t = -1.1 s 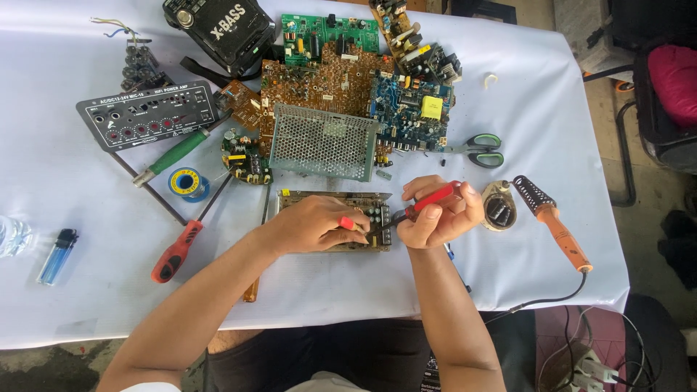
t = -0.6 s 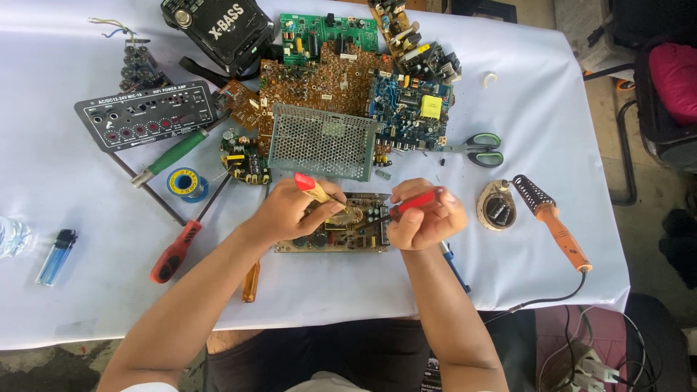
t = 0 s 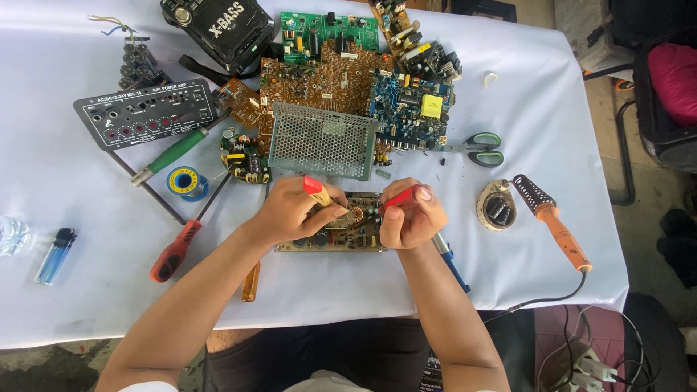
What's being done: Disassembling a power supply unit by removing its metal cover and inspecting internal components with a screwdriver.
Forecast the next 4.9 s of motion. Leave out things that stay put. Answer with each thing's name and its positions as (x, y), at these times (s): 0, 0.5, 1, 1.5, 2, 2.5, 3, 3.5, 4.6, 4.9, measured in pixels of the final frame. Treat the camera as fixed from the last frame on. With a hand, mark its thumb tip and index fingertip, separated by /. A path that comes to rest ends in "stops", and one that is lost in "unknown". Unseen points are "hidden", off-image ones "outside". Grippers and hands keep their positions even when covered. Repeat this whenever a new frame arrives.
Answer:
wooden brush with red tip: (325, 197) (347, 229) (323, 195) (352, 229) (327, 202) (320, 203) stops
red-handled pliers: (394, 203) (423, 199) (439, 201) (435, 203) (420, 205) (395, 210) (391, 214) (389, 218) (399, 217) (398, 217)
left hand: (343, 205)/(344, 202) (359, 246)/(368, 230) (345, 210)/(349, 201) (368, 253)/(371, 242) (348, 211)/(345, 206) (344, 213)/(344, 199) (342, 210)/(337, 214) (340, 208)/(333, 215) stops
right hand: (397, 208)/(419, 197) (437, 203)/(460, 187) (463, 204)/(493, 187) (456, 210)/(485, 191) (439, 211)/(463, 192) (408, 216)/(431, 200) (390, 223)/(416, 213) (399, 231)/(415, 214) (391, 218)/(422, 206) (391, 218)/(419, 205)

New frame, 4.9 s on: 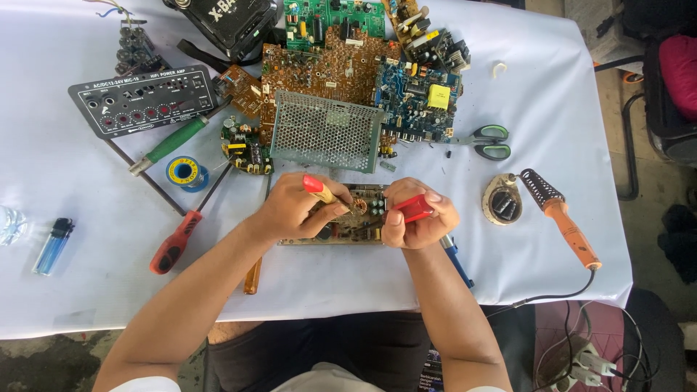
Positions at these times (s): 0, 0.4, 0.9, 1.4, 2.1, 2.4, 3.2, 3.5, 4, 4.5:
right hand: (397, 212)/(427, 200) (396, 216)/(428, 203) (390, 217)/(423, 205) (382, 218)/(422, 203) (413, 208)/(431, 194) (423, 208)/(436, 193) (416, 200)/(431, 187) (419, 200)/(435, 187) (421, 204)/(433, 190) (415, 204)/(428, 189)

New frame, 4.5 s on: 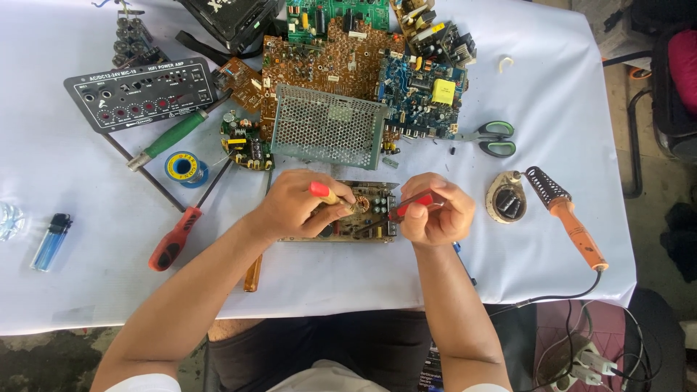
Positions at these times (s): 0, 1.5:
wooden brush with red tip: (330, 196) (335, 181)
left hand: (351, 205)/(347, 205) (353, 190)/(346, 190)
right hand: (419, 204)/(432, 188) (420, 211)/(419, 182)

